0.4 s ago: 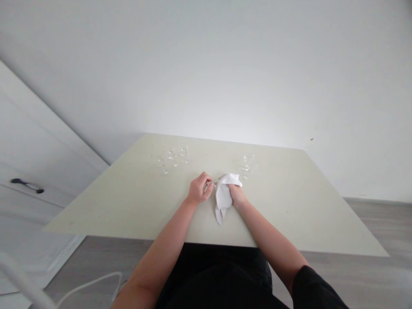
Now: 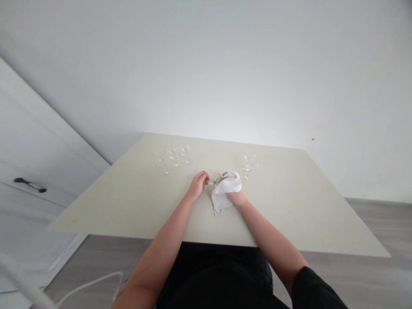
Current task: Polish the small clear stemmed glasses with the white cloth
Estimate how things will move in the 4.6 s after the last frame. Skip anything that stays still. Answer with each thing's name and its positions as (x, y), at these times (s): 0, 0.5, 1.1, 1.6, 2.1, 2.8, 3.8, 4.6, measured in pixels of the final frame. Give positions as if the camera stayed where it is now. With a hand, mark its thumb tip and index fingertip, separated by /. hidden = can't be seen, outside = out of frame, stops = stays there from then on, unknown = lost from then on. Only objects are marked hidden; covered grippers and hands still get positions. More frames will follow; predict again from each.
white cloth: (225, 189) (225, 189) (224, 189) (224, 194) (223, 189) (223, 192) (222, 199) (226, 200)
small clear stemmed glass: (218, 180) (216, 182) (216, 182) (215, 184) (216, 182) (214, 182) (215, 188) (216, 188)
left hand: (207, 173)/(209, 181) (208, 174)/(210, 184) (205, 173)/(208, 183) (215, 186)/(211, 187) (207, 176)/(209, 181) (213, 184)/(210, 184) (207, 174)/(205, 185) (206, 175)/(205, 186)
right hand: (221, 187)/(223, 178) (221, 188)/(225, 177) (219, 190)/(224, 178) (227, 178)/(224, 181) (220, 186)/(223, 177) (222, 182)/(223, 178) (218, 193)/(218, 187) (219, 191)/(219, 190)

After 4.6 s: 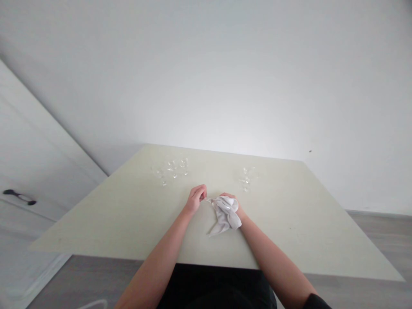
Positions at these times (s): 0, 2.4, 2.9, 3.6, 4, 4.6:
white cloth: (225, 214) hidden (227, 203) (218, 207) (214, 211) (216, 209)
small clear stemmed glass: (215, 202) (215, 195) (225, 190) (213, 193) stops
left hand: (206, 187)/(204, 199) (204, 183)/(204, 194) (217, 195)/(212, 202) (211, 194)/(212, 183) (209, 195)/(216, 186) (214, 194)/(216, 187)

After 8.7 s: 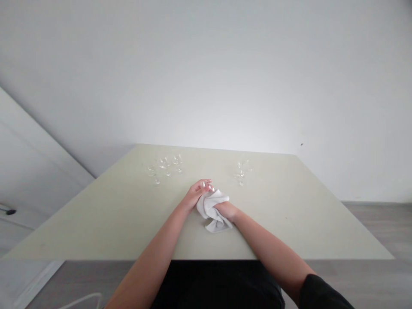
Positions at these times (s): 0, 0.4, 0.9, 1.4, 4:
small clear stemmed glass: (207, 187) (207, 189) (208, 186) (194, 178) (243, 184)
left hand: (211, 187)/(211, 182) (210, 188)/(211, 183) (210, 185)/(212, 182) (188, 174)/(192, 168) (233, 174)/(225, 167)

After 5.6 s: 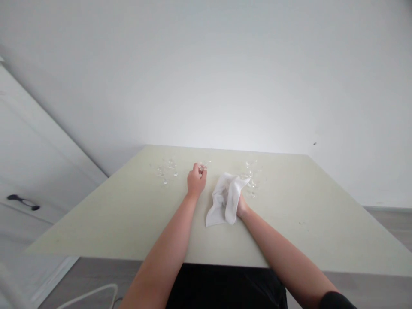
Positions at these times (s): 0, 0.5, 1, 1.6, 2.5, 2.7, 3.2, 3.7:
small clear stemmed glass: (203, 167) (216, 189) (221, 186) (220, 191) (224, 189) (227, 184) (227, 185) (219, 190)
left hand: (205, 168)/(204, 167) (213, 196)/(213, 194) (213, 192)/(216, 190) (217, 200)/(216, 202) (218, 189)/(219, 187) (221, 188)/(221, 185) (220, 192)/(219, 187) (216, 192)/(214, 192)
right hand: (231, 181)/(226, 190) (219, 193)/(221, 187) (219, 194)/(224, 185) (217, 202)/(218, 185) (222, 195)/(220, 189) (224, 190)/(225, 183) (225, 191)/(223, 185) (218, 200)/(213, 196)

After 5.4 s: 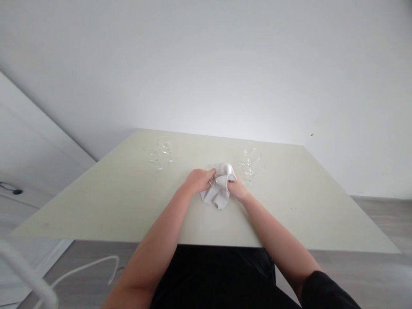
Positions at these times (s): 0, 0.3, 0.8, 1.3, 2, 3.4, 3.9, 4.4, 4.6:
white cloth: hidden (220, 193) (218, 195) (218, 195) (217, 195) (218, 182) (215, 193) (216, 203) (215, 192)
small clear stemmed glass: (218, 174) (219, 180) (219, 182) (219, 182) (218, 182) (205, 158) (214, 166) (216, 169) (216, 171)
left hand: (211, 180)/(213, 175) (212, 181)/(213, 179) (210, 181)/(212, 179) (211, 182)/(212, 180) (212, 183)/(212, 181) (213, 160)/(212, 164) (215, 163)/(217, 159) (216, 167)/(220, 162) (218, 165)/(219, 162)

